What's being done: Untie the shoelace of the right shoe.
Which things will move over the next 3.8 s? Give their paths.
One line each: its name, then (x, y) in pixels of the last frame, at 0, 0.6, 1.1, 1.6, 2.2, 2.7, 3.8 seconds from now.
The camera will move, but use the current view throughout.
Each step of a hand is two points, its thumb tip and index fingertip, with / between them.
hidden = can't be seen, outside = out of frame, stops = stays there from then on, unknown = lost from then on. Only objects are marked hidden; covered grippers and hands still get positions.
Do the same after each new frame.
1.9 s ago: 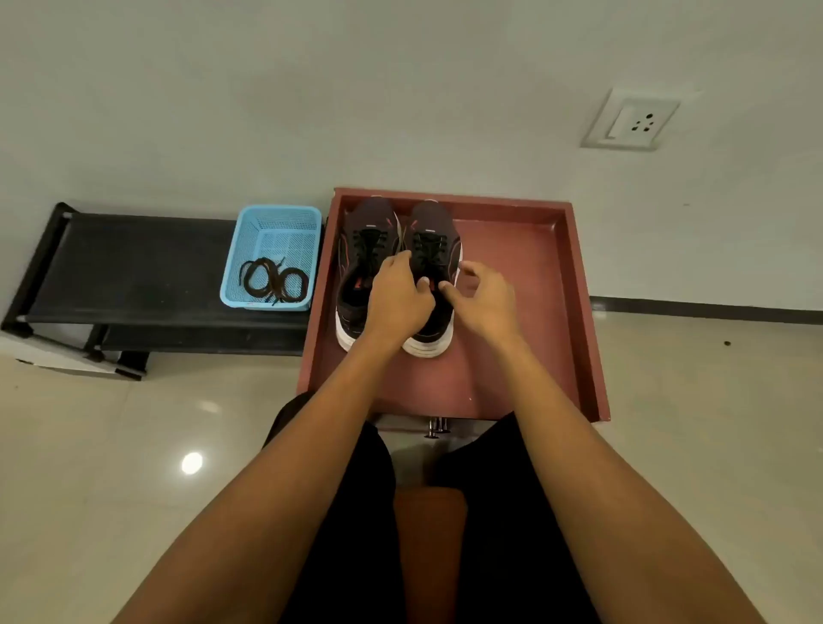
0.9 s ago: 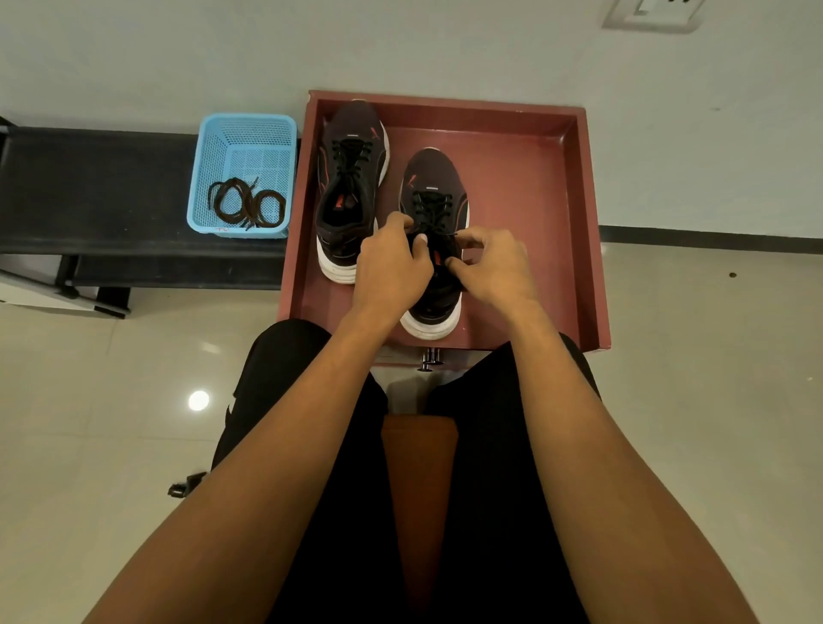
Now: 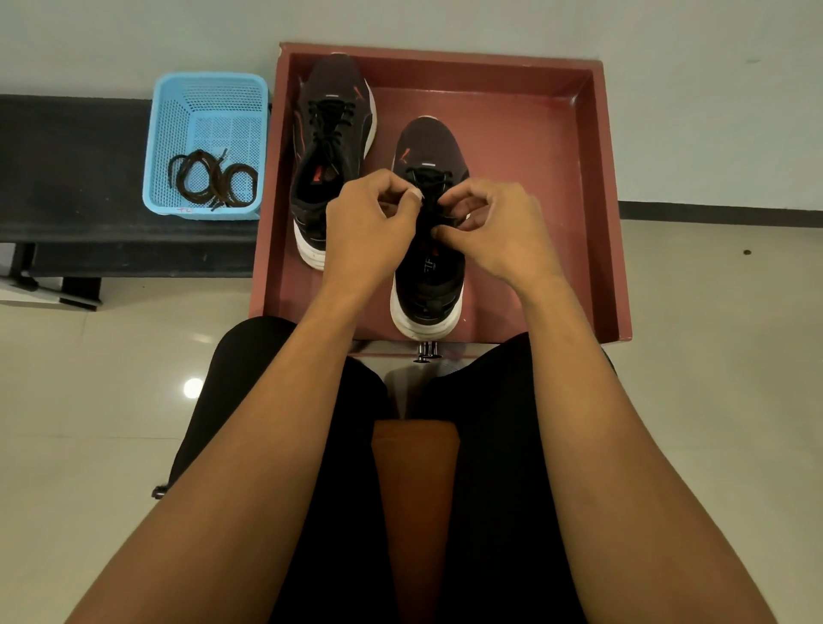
left hand: (411, 190)/(419, 199) (405, 166)/(407, 169) (429, 218)/(432, 207) (403, 172)/(396, 182) (416, 182)/(415, 178) (417, 226)/(400, 228) (457, 223)/(449, 205)
right hand: (435, 233)/(443, 206) (436, 225)/(435, 206) (448, 206)/(442, 212) (480, 179)/(474, 186) (468, 188)/(486, 202) (459, 227)/(466, 245) (470, 222)/(471, 234)

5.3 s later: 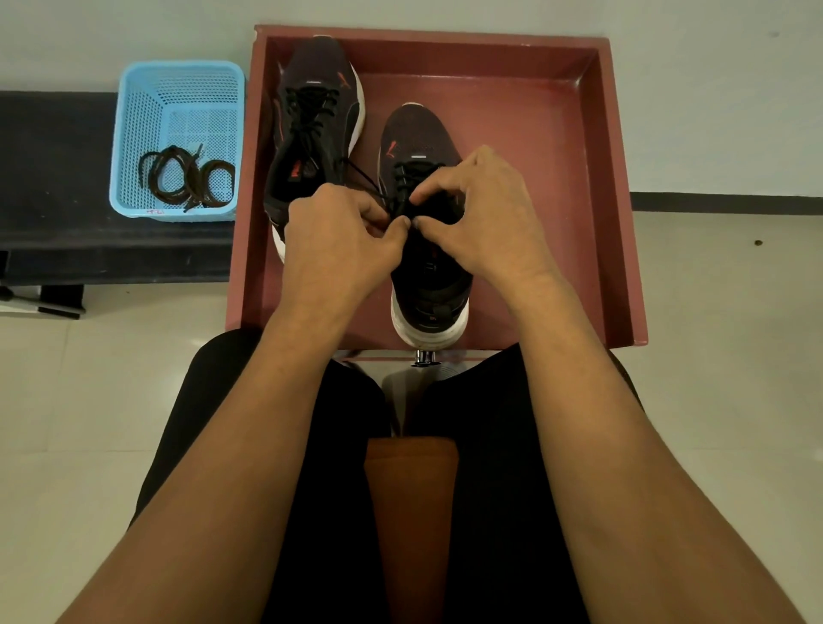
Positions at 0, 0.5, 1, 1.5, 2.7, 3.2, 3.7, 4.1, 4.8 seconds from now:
black shoelace: (408, 188) (416, 188) (424, 182) (430, 185) (439, 185) (409, 181) (405, 183) (418, 182) (409, 182)
left hand: (408, 213)/(393, 223) (393, 211)/(393, 231) (400, 213)/(389, 216) (434, 203)/(432, 177) (437, 193)/(433, 181) (339, 141)/(314, 136) (417, 205)/(393, 216) (387, 207)/(390, 224) (394, 204)/(392, 220)
right hand: (415, 216)/(413, 191) (475, 169)/(482, 170) (487, 166)/(492, 182) (451, 213)/(458, 210) (459, 209)/(465, 209) (457, 212)/(465, 210) (420, 203)/(416, 182) (462, 175)/(464, 174) (421, 187)/(423, 182)

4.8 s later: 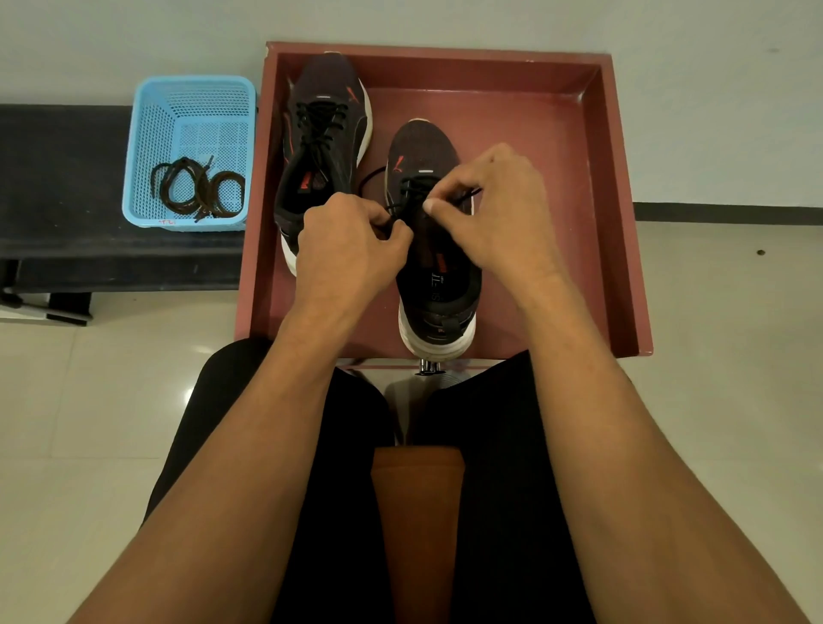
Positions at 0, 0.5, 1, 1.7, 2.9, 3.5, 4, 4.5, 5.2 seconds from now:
black shoelace: (415, 194) (460, 194) (444, 197) (425, 189) (453, 198) (433, 193) (425, 193) (415, 194) (426, 192)
left hand: (401, 215)/(399, 231) (400, 219)/(395, 226) (439, 208)/(443, 179) (378, 168)/(379, 169) (445, 204)/(449, 180) (399, 168)/(397, 175) (382, 155)/(370, 132) (428, 213)/(408, 216) (411, 211)/(407, 217)
right hand: (428, 199)/(429, 194) (536, 142)/(545, 147) (446, 212)/(460, 211) (475, 211)/(470, 208) (469, 213)/(471, 212) (471, 215)/(471, 211) (466, 220)/(472, 204) (430, 210)/(432, 191) (443, 194)/(442, 164)

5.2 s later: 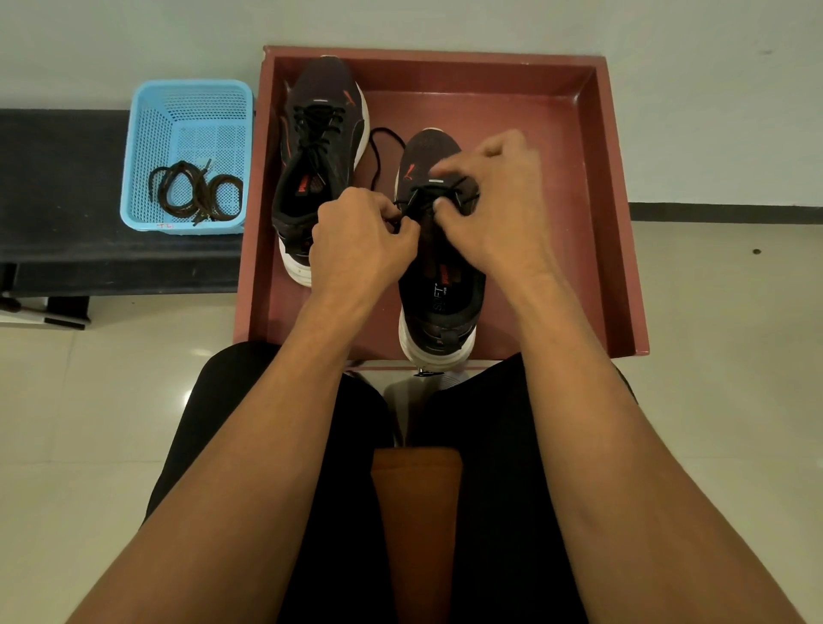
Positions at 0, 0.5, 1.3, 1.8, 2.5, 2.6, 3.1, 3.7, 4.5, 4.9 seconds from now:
black shoelace: (423, 194) (447, 192) (442, 205) (449, 207) (433, 190) (430, 192) (449, 202) (423, 192) (432, 194) (438, 196)
left hand: (409, 214)/(404, 220) (406, 216)/(402, 221) (439, 219)/(437, 199) (440, 209)/(443, 184) (397, 184)/(391, 185) (388, 182)/(383, 176) (449, 218)/(441, 197) (382, 175)/(379, 178) (414, 188)/(415, 191) (443, 211)/(443, 182)
right hand: (440, 196)/(439, 167) (528, 157)/(524, 160) (447, 224)/(467, 220) (452, 231)/(466, 225) (471, 211)/(471, 217) (473, 211)/(472, 216) (466, 214)/(463, 214) stops

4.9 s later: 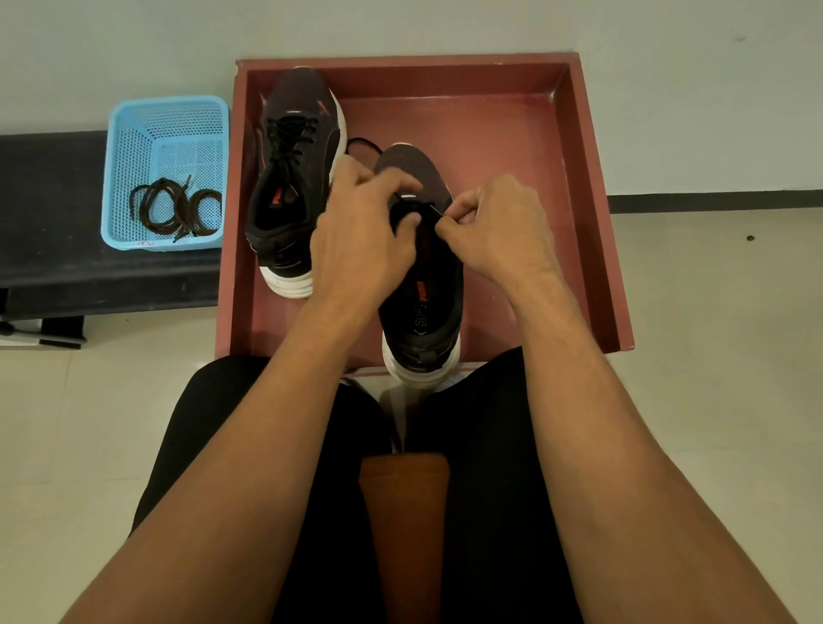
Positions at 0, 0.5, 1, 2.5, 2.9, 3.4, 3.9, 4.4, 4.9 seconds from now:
black shoelace: (411, 201) (420, 205) (373, 193) (393, 208) (397, 208) (409, 208) (397, 211) (403, 209) (411, 203)
left hand: (418, 216)/(416, 187) (411, 205)/(404, 204) (330, 157)/(327, 156) (381, 216)/(378, 222) stops
right hand: (443, 220)/(441, 222) (443, 219)/(443, 222) (444, 224)/(444, 228) (419, 202)/(418, 175) (409, 208)/(414, 212) (422, 206)/(419, 188) (405, 217)/(409, 215) (410, 219)/(409, 202) (427, 199)/(430, 206)

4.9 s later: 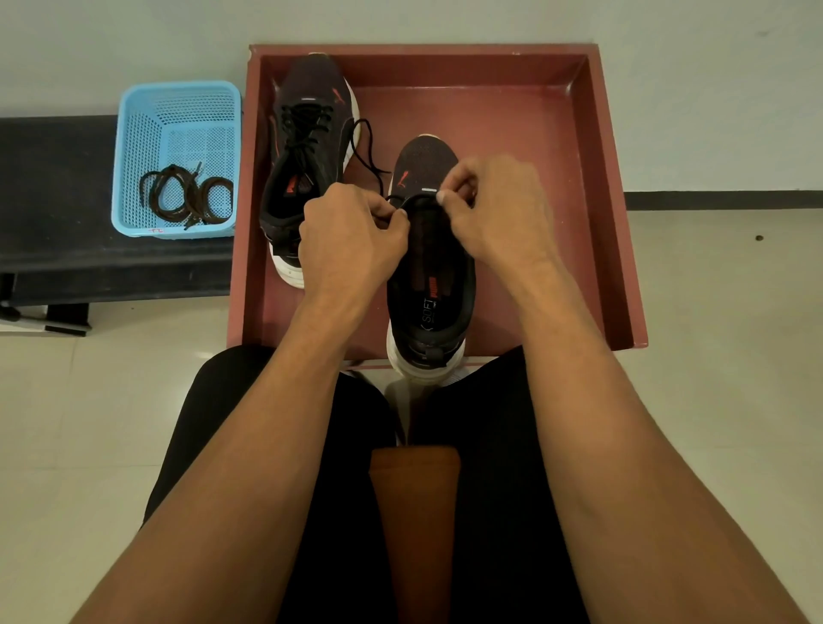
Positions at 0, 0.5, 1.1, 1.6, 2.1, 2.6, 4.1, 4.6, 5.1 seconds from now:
dark sneaker with white sole: (430, 259) (429, 258) (429, 259) (428, 260) (427, 264) (427, 264) (422, 268) (420, 269) (416, 273)
black shoelace: (427, 194) (427, 197) (415, 203) (468, 188) (422, 202) (428, 205) (431, 206) (447, 208) (465, 199)
left hand: (400, 205)/(399, 213) (404, 207)/(398, 209) (400, 203)/(402, 206) (394, 205)/(396, 205) (403, 207)/(402, 204) (403, 208)/(403, 206) (399, 210)/(399, 210) (399, 211)/(399, 209) (388, 219)/(389, 218)
right hand: (443, 190)/(447, 197) (449, 187)/(448, 183) (415, 202)/(417, 199) (525, 148)/(525, 148) (427, 208)/(424, 183) (474, 207)/(440, 200) (453, 204)/(440, 191) (456, 205)/(451, 203) (515, 183)/(515, 165)

